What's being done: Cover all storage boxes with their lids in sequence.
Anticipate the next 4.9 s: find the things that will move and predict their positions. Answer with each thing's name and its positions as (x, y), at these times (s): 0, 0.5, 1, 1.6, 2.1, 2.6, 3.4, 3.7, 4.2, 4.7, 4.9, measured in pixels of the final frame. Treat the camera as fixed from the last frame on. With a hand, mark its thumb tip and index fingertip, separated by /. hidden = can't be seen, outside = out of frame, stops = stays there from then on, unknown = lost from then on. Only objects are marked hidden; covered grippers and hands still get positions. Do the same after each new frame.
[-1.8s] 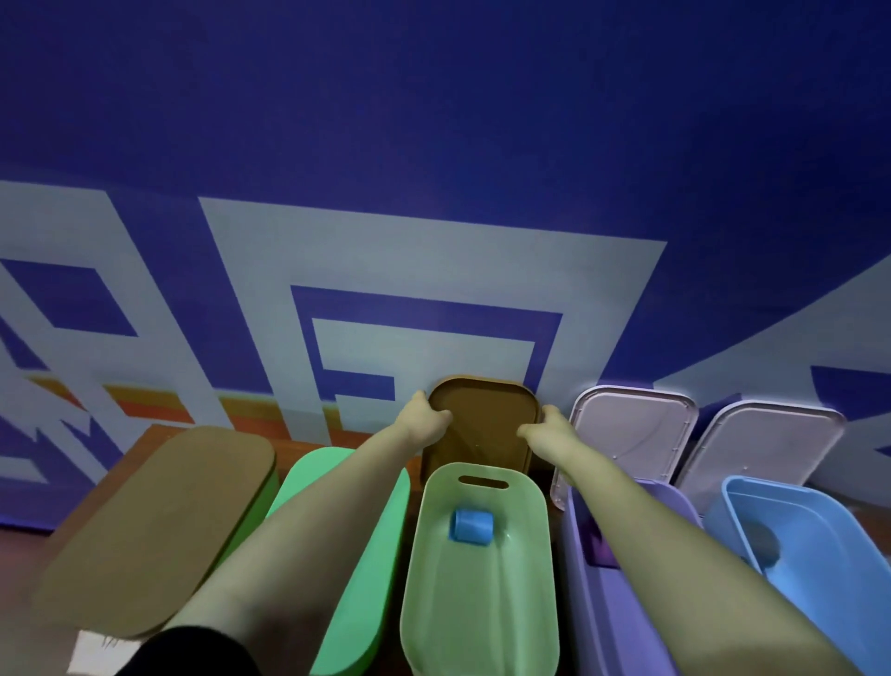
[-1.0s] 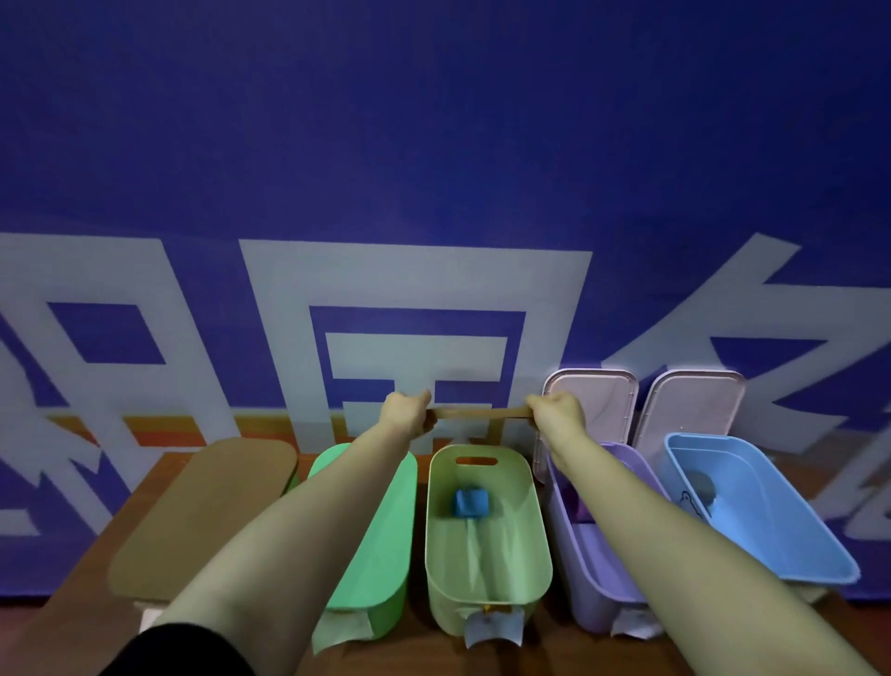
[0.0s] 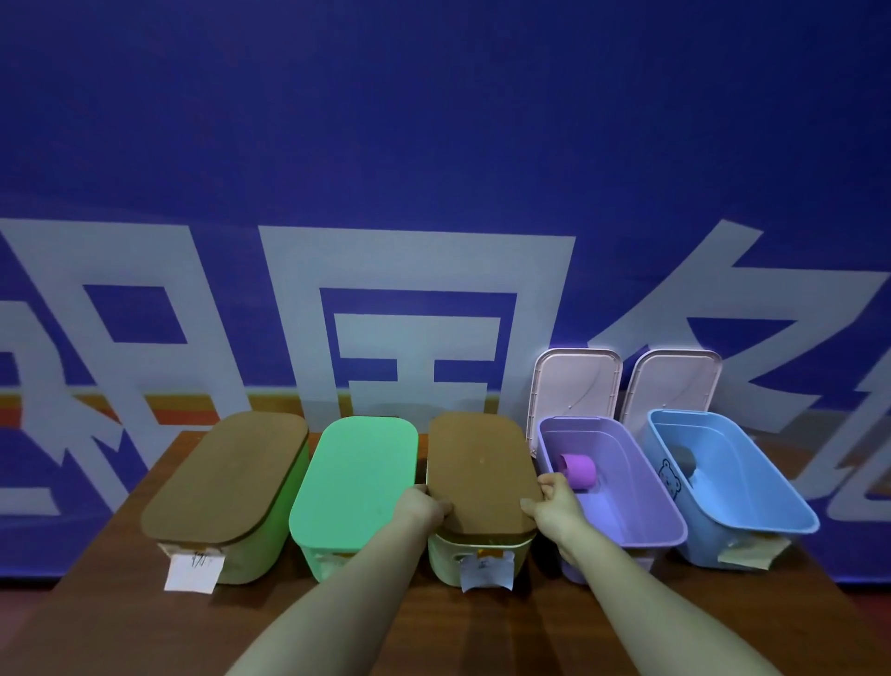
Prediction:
pale pink box lid: (574, 397) (574, 397) (574, 397) (574, 397) (574, 397) (574, 397) (574, 397) (574, 397) (575, 393) (589, 387) (595, 383)
left hand: (451, 505)/(434, 498) (441, 519)/(433, 510) (437, 530)/(438, 517) (446, 503)/(430, 470) (464, 453)/(451, 413) (472, 455)/(455, 418) (516, 420)/(502, 399) (541, 398)/(522, 381) (563, 377)/(541, 365) (559, 344)/(548, 363) (554, 350)/(550, 367)
right hand: (524, 506)/(537, 484) (522, 513)/(533, 488) (517, 516)/(533, 485) (514, 501)/(521, 470) (500, 446)/(502, 419) (492, 448)/(497, 425) (560, 417)/(569, 410) (612, 388)/(615, 385) (625, 381)/(625, 371) (631, 353)/(627, 354) (643, 354)/(641, 366)

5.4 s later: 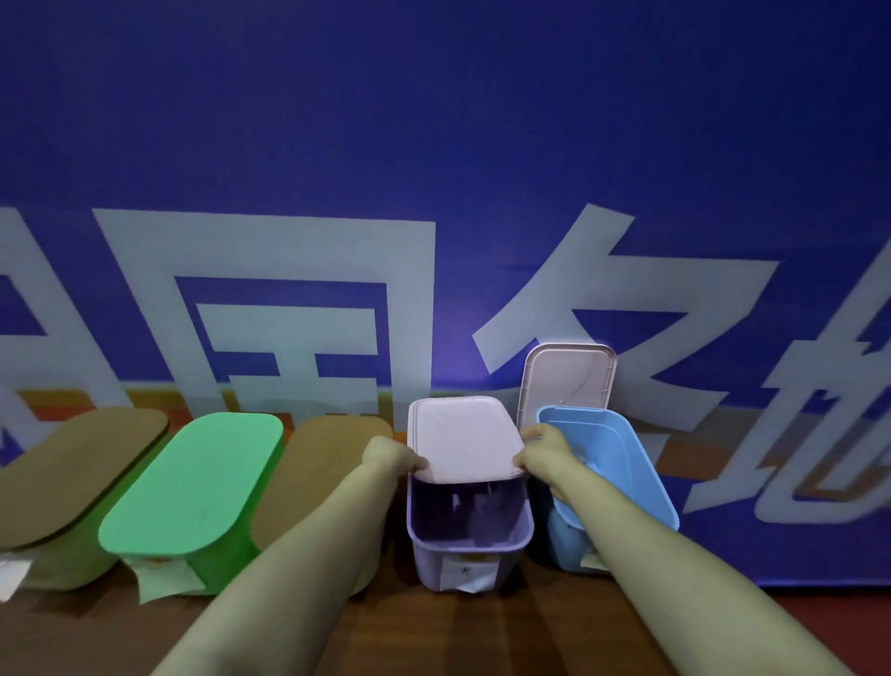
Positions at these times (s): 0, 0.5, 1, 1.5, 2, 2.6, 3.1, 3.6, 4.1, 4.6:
pale pink box lid: (465, 438) (465, 471) (467, 477) (469, 480) (469, 483) (466, 483) (466, 481) (468, 483) stops
left hand: (428, 462)/(401, 461) (415, 516)/(418, 503) (407, 513)/(407, 508) (402, 511)/(404, 507) (407, 530)/(420, 523) (426, 538)/(414, 474) (416, 520)/(413, 504) (428, 454)/(432, 417) (450, 431)/(438, 407) (459, 439)/(438, 412)
right hand: (523, 468)/(519, 446) (524, 521)/(524, 486) (529, 529)/(527, 498) (532, 534)/(530, 501) (524, 544)/(534, 512) (513, 531)/(515, 467) (509, 527)/(511, 479) (493, 452)/(502, 422) (478, 435)/(480, 413) (476, 438)/(477, 416)

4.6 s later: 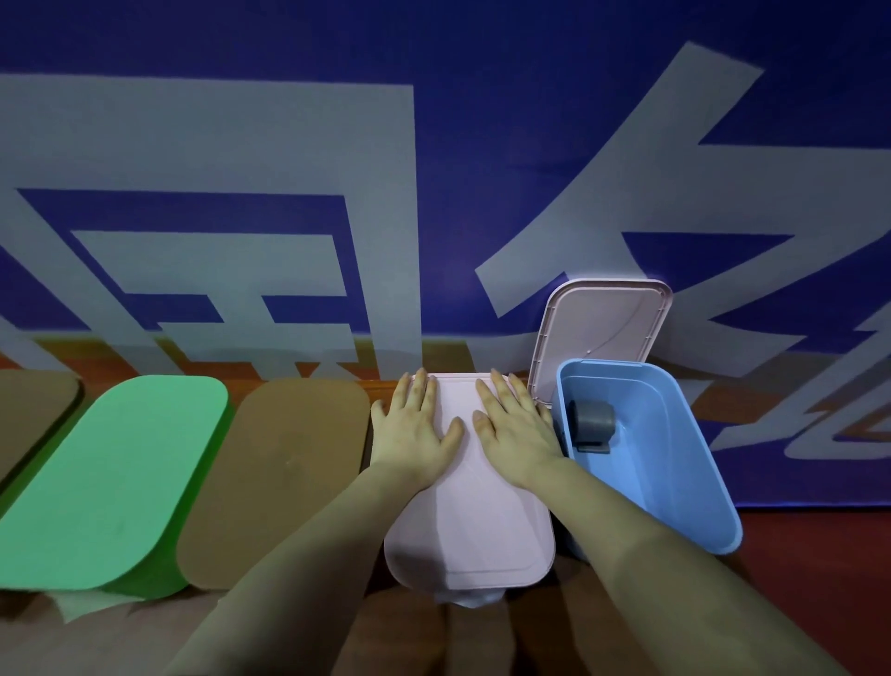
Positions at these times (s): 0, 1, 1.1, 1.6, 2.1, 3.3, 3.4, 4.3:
pale pink box lid: (599, 343) (599, 343) (599, 343) (599, 343) (599, 334) (645, 432) (645, 437) (637, 445)
left hand: (456, 411)/(430, 371) (482, 389)/(471, 352) (503, 379)/(489, 341) (579, 327)/(540, 304) (595, 311)/(566, 301) (619, 498)/(575, 473) (614, 507)/(578, 480) (585, 511)/(576, 492)
right hand: (479, 409)/(481, 376) (573, 395)/(579, 366) (599, 386)/(606, 360) (683, 338)/(706, 318) (659, 330)/(655, 317) (750, 518)/(730, 471) (753, 526)/(733, 477) (738, 538)/(738, 489)

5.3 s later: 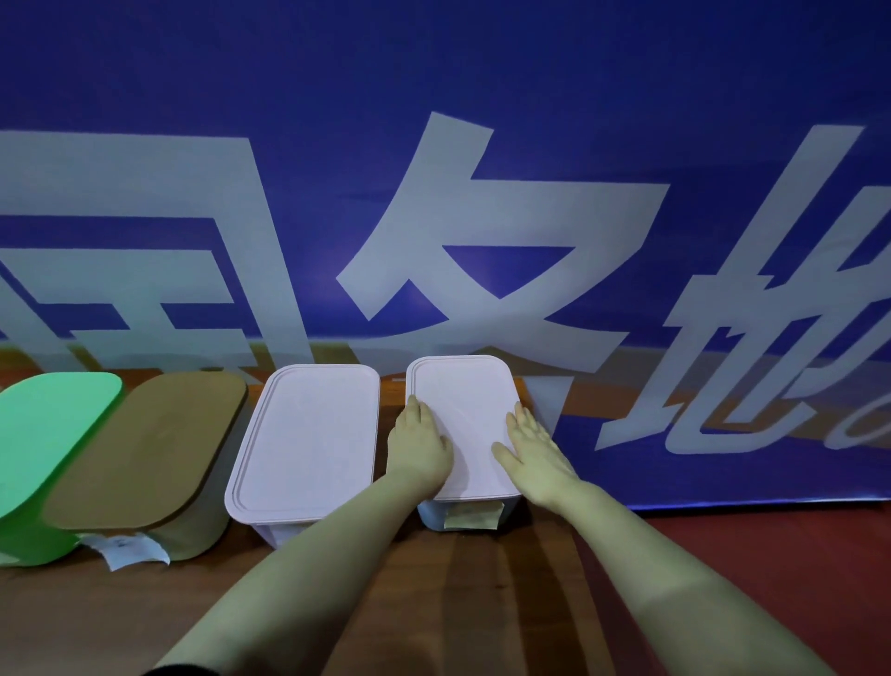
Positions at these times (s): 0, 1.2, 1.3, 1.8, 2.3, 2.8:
left hand: (440, 430)/(416, 395) (423, 408)/(425, 396) (430, 401)/(435, 372) (445, 374)/(434, 351) (456, 379)/(436, 353) (451, 376)/(444, 373)
right hand: (500, 441)/(512, 406) (476, 383)/(483, 355) (474, 386)/(483, 359) (474, 387)/(483, 358) (473, 387)/(481, 362) (472, 387)/(481, 389)

